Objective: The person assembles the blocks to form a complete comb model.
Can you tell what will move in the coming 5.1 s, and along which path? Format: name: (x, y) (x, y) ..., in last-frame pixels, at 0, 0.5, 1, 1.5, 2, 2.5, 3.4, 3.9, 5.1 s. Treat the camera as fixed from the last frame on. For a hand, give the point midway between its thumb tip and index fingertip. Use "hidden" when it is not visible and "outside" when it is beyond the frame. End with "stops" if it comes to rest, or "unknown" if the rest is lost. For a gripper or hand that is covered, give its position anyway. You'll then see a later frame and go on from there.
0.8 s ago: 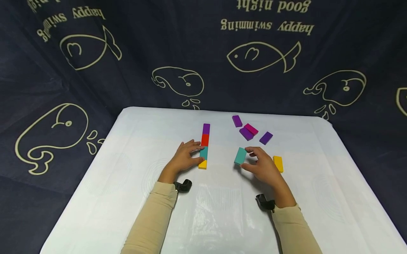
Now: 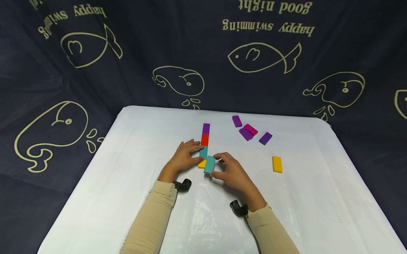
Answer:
teal rectangular block: (210, 165) (202, 173) (201, 176) stops
right hand: (212, 166) (205, 174) (203, 176) (203, 177) (202, 177) (202, 177) (261, 154) (279, 158) (277, 165)

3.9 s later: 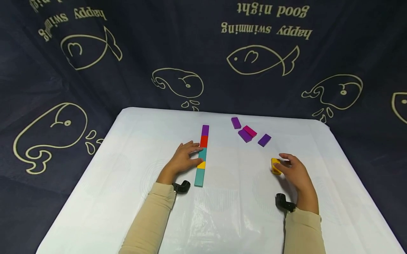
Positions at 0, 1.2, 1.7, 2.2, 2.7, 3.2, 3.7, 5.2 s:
yellow rectangular block: (275, 166) (273, 166) (272, 165) (265, 162) (246, 161) (241, 161) (232, 163) (202, 185)
right hand: (278, 160) (276, 167) (275, 168) (267, 164) (248, 163) (243, 163) (234, 164) (202, 187)

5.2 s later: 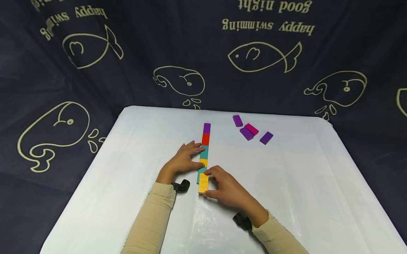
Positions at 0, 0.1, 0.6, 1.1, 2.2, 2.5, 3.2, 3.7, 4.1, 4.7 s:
yellow rectangular block: (203, 183) (202, 185) (200, 190) (200, 193) stops
right hand: (204, 185) (203, 187) (200, 192) (199, 195) (201, 197) (200, 196) (206, 190) (239, 151) (247, 139) (246, 135)

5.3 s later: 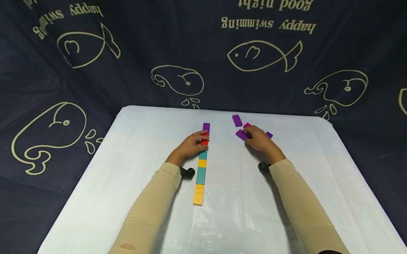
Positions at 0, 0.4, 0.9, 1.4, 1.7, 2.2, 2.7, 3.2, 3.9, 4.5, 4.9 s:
purple rectangular block: (242, 135) (242, 135) (234, 132) (222, 129) (219, 129) (215, 127) stops
right hand: (245, 135) (245, 135) (237, 132) (226, 128) (222, 128) (218, 127) (217, 127) (220, 124) (237, 117) stops

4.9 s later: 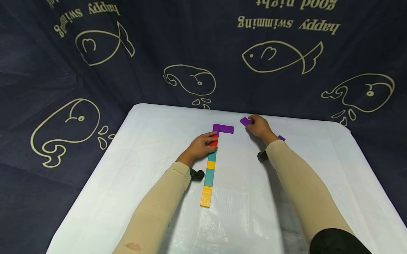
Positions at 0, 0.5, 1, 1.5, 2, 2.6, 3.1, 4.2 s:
purple rectangular block: (246, 122) (244, 121) (236, 127) (229, 136) (226, 137) stops
right hand: (249, 121) (247, 119) (238, 128) (231, 135) (228, 137) (226, 136) (226, 137) (262, 129)

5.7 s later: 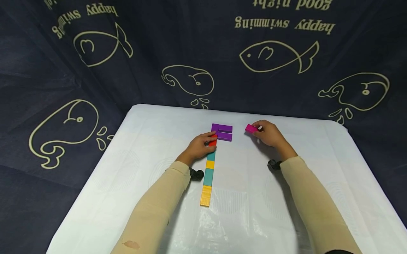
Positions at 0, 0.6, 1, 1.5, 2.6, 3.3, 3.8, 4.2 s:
magenta rectangular block: (252, 129) (239, 135) (230, 140) (224, 143) stops
right hand: (254, 129) (241, 135) (232, 140) (225, 143) (224, 145) (228, 141) (258, 134) (275, 137)

